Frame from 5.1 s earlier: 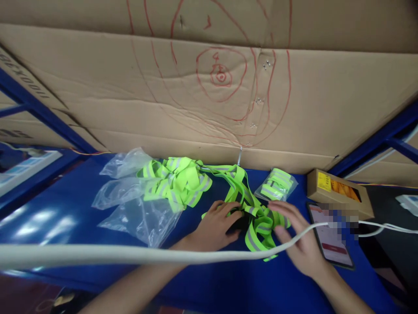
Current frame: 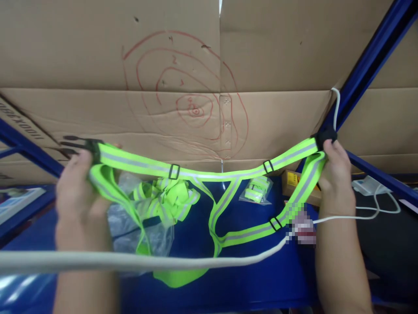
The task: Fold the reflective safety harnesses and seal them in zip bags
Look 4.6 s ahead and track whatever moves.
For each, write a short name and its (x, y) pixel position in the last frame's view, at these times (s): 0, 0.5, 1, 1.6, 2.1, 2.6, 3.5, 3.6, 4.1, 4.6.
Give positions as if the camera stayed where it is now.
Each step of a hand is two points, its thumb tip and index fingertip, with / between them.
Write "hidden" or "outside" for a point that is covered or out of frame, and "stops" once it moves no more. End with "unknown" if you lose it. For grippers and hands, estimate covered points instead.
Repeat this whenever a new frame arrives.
neon green reflective harness: (219, 205) (202, 253) (220, 216) (204, 207) (206, 210) (219, 224) (220, 229) (220, 230) (217, 234) (240, 218)
left hand: (93, 148)/(102, 151) (69, 142)/(77, 146) (147, 166)/(107, 137) (115, 147)/(120, 143) (157, 152)/(139, 134) unknown
right hand: (324, 142)/(320, 138) (325, 142)/(316, 139) (292, 154)/(301, 129) (280, 150)/(278, 140) (256, 166)/(249, 153) (253, 170)/(239, 164) (250, 174)/(237, 166) (250, 173)/(237, 165) (236, 180)/(223, 178) (255, 164)/(243, 153)

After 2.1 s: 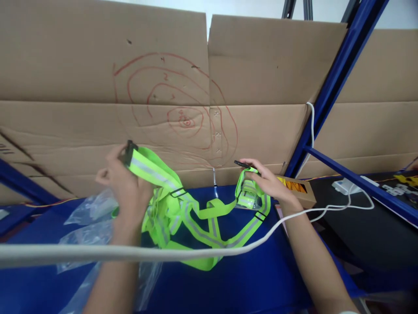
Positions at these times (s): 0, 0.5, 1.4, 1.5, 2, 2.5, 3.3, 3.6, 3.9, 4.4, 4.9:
neon green reflective harness: (199, 220) (211, 232) (213, 237) (213, 237) (210, 242) (232, 225) (215, 231) (209, 224) (217, 237) (202, 229) (194, 227)
right hand: (246, 173)/(239, 161) (243, 178)/(230, 172) (240, 181)/(228, 174) (240, 180)/(228, 173) (227, 188)/(215, 186) (244, 172)/(233, 161) (221, 186)/(220, 167) (230, 176)/(227, 161) (228, 196)/(206, 188) (187, 238)/(181, 213) (183, 227)/(183, 216)

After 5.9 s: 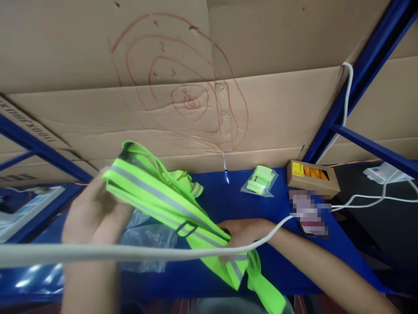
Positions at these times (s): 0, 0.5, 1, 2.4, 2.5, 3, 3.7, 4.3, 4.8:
neon green reflective harness: (186, 218) (201, 222) (216, 224) (223, 225) (224, 224) (226, 227) (228, 227) (227, 229) (238, 238)
right hand: (220, 265)/(212, 254) (232, 171)/(228, 174) (224, 176)/(220, 175) (229, 288)/(223, 266) (231, 294)/(225, 271) (234, 295)/(234, 252) (243, 289)/(234, 263) (244, 305)/(239, 270) (268, 296)/(261, 294)

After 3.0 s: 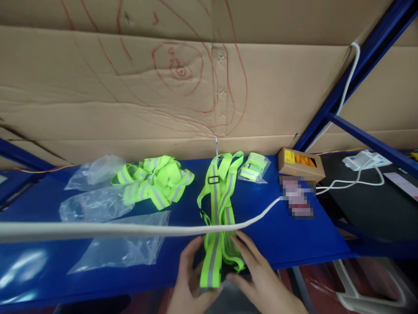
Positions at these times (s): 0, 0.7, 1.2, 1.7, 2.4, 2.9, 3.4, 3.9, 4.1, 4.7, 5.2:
neon green reflective harness: (219, 214) (222, 214) (222, 216) (233, 224) (245, 223) (259, 220) (234, 205) (237, 205) (239, 211) stops
right hand: (230, 276)/(229, 237) (239, 270)/(229, 247) (240, 284)/(236, 254) (261, 273)/(255, 272) (300, 279)/(287, 275) (330, 291)/(317, 285) (298, 273)/(285, 261) (278, 246)/(281, 249) (279, 247)/(281, 249) (278, 264)/(274, 249) (270, 278)/(260, 255)

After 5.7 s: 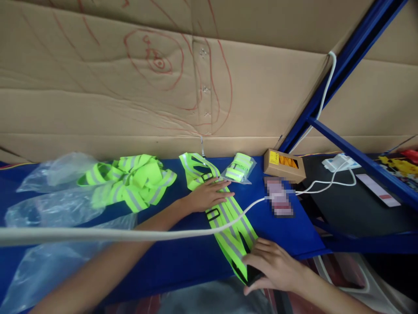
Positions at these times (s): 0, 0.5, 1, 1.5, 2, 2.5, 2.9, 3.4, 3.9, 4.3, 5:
neon green reflective harness: (221, 214) (219, 210) (219, 209) (220, 211) (219, 209) (221, 211) (221, 213) (219, 209) (220, 222) (217, 218) (217, 209)
left hand: (225, 200)/(235, 194) (226, 200)/(235, 194) (225, 200)/(234, 194) (226, 202)/(236, 197) (225, 201)/(235, 195) (228, 212)/(239, 204) (227, 209)/(238, 203) (226, 218)/(238, 203) (225, 207)/(236, 200) (224, 204)/(232, 195) (218, 196)/(219, 196)
right hand: (245, 301)/(243, 263) (230, 274)/(236, 255) (233, 276)/(230, 243) (224, 242)/(229, 241) (226, 268)/(222, 235) (219, 234)/(220, 227) (222, 260)/(221, 237) (215, 235)/(215, 218) (215, 251)/(217, 235) (213, 214)/(215, 207) (212, 211)/(220, 204)

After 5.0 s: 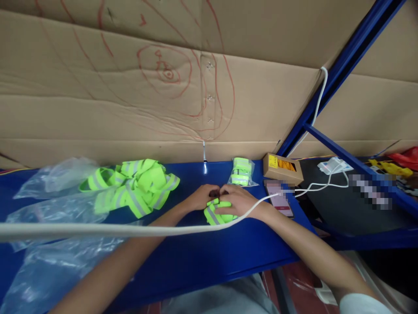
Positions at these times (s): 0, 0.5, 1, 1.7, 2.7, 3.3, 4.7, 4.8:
neon green reflective harness: (220, 212) (224, 208) (222, 213) (225, 211) (219, 230) (222, 242) (220, 219) (219, 218)
clear plastic zip bag: (65, 269) (65, 269) (65, 269) (65, 269) (96, 253) (177, 223) (173, 210) (175, 212)
left hand: (221, 199)/(222, 199) (221, 215)/(220, 197) unknown
right hand: (216, 214)/(222, 207) (216, 194)/(221, 198) (214, 218)/(219, 208) (228, 224)/(218, 203) (221, 238)/(208, 215) (227, 252)/(210, 231) (222, 228)/(224, 204) (222, 229)/(227, 206)

